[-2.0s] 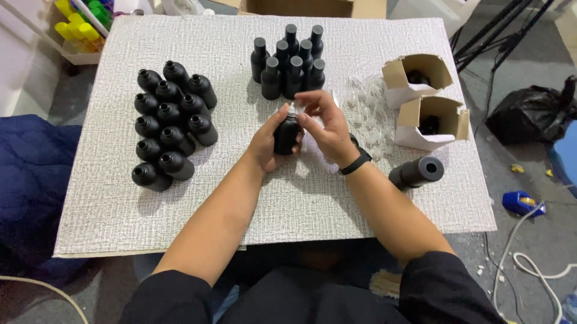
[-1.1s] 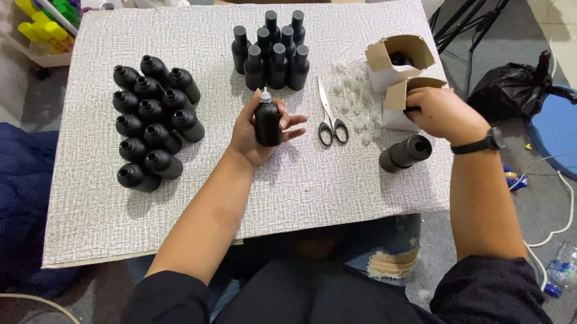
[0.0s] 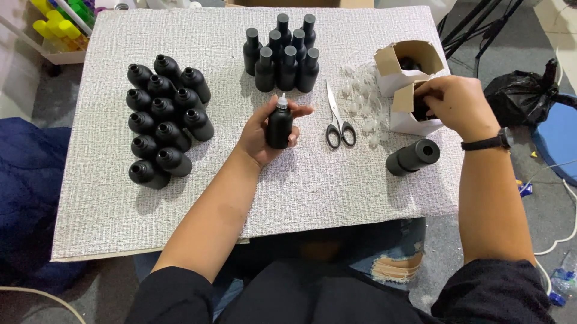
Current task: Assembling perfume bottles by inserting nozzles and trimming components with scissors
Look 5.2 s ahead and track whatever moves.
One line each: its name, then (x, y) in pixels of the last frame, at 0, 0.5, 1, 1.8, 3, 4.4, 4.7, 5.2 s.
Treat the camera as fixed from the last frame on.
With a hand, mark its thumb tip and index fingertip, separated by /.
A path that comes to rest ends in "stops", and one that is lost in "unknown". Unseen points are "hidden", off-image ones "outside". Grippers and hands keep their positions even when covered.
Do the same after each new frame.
black bottle with clear spray nozzle: (279, 126) (278, 124) (277, 125) (274, 123) (273, 122) (262, 115) stops
black bottle collar cap: hidden hidden hidden hidden hidden hidden (303, 146) (298, 108)
left hand: (276, 98)/(292, 110) (274, 96)/(291, 108) (272, 95)/(289, 108) (269, 94)/(286, 106) (267, 92)/(284, 104) (252, 86)/(269, 94) stops
right hand: (430, 98)/(415, 95) (442, 102)/(418, 95) (426, 107)/(407, 101) (421, 105)/(410, 98) (431, 91)/(437, 92) (285, 198)/(286, 195) (305, 144)/(298, 140) (304, 105)/(295, 99)

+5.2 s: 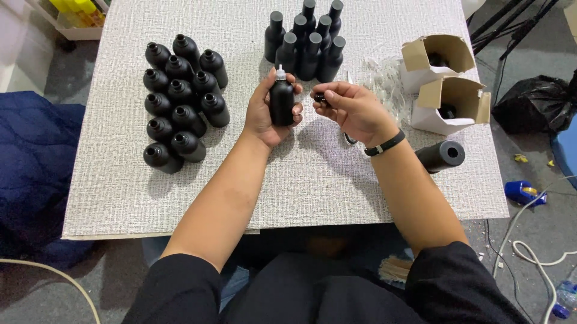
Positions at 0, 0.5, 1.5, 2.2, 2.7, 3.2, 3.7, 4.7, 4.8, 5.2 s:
black bottle with clear spray nozzle: (281, 102) (284, 104) (295, 112) (296, 114) (297, 114) (302, 115) (303, 115) (300, 124) stops
black bottle collar cap: (320, 98) (327, 95) (340, 89) (339, 88) (340, 83) (337, 85) (330, 91) (323, 108) stops
left hand: (274, 69)/(293, 80) (279, 71)/(295, 83) (301, 84)/(309, 88) (302, 87)/(310, 91) (305, 86)/(313, 94) (307, 100)/(314, 93) (310, 96)/(315, 95) (312, 102)/(314, 110) (313, 103)/(312, 111) (312, 105)/(309, 113)
right hand: (327, 94)/(317, 88) (338, 101)/(338, 95) (335, 93)/(336, 80) (348, 88)/(343, 90) (348, 84)/(347, 80) (341, 88)/(341, 75) (333, 94)/(333, 80) (325, 108)/(326, 99) stops

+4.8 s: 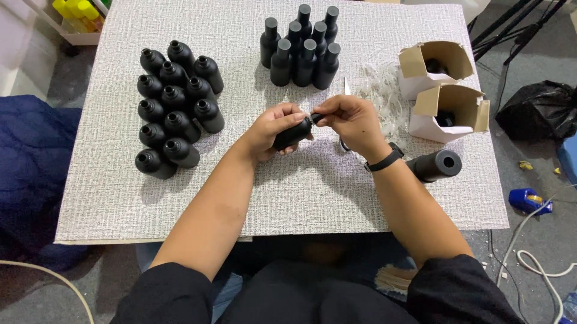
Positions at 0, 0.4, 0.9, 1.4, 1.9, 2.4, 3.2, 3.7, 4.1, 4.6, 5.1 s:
black bottle with clear spray nozzle: (292, 134) (294, 134) (298, 136) (298, 128) (296, 117) (286, 123) (263, 156) (276, 162) (275, 176) (285, 184) (288, 196)
black bottle collar cap: (316, 118) (317, 118) (320, 119) (319, 109) (318, 94) (313, 93) (289, 129) (312, 142) (319, 163) (320, 179) (322, 196)
black cylindrical pressing tool: (435, 166) (435, 166) (435, 166) (435, 166) (435, 166) (445, 167) (373, 183) (379, 149) (370, 170) (366, 185) (366, 200)
left hand: (305, 113)/(305, 121) (305, 115)/(302, 122) (310, 121)/(309, 119) (309, 111)/(313, 108) (304, 100)/(312, 95) (295, 101)/(304, 91) (273, 150)/(279, 125) (291, 177)/(301, 134) (295, 187)/(311, 151) (302, 200)/(312, 165) (307, 214)/(305, 178)
right hand: (317, 118)/(318, 110) (320, 119)/(319, 111) (319, 120)/(320, 111) (318, 113)/(318, 102) (420, 103)/(426, 86) (422, 169)/(447, 143) (360, 201)/(361, 161) (353, 172)/(360, 117) (340, 193)/(349, 136) (335, 203)/(343, 151) (336, 218)/(346, 171)

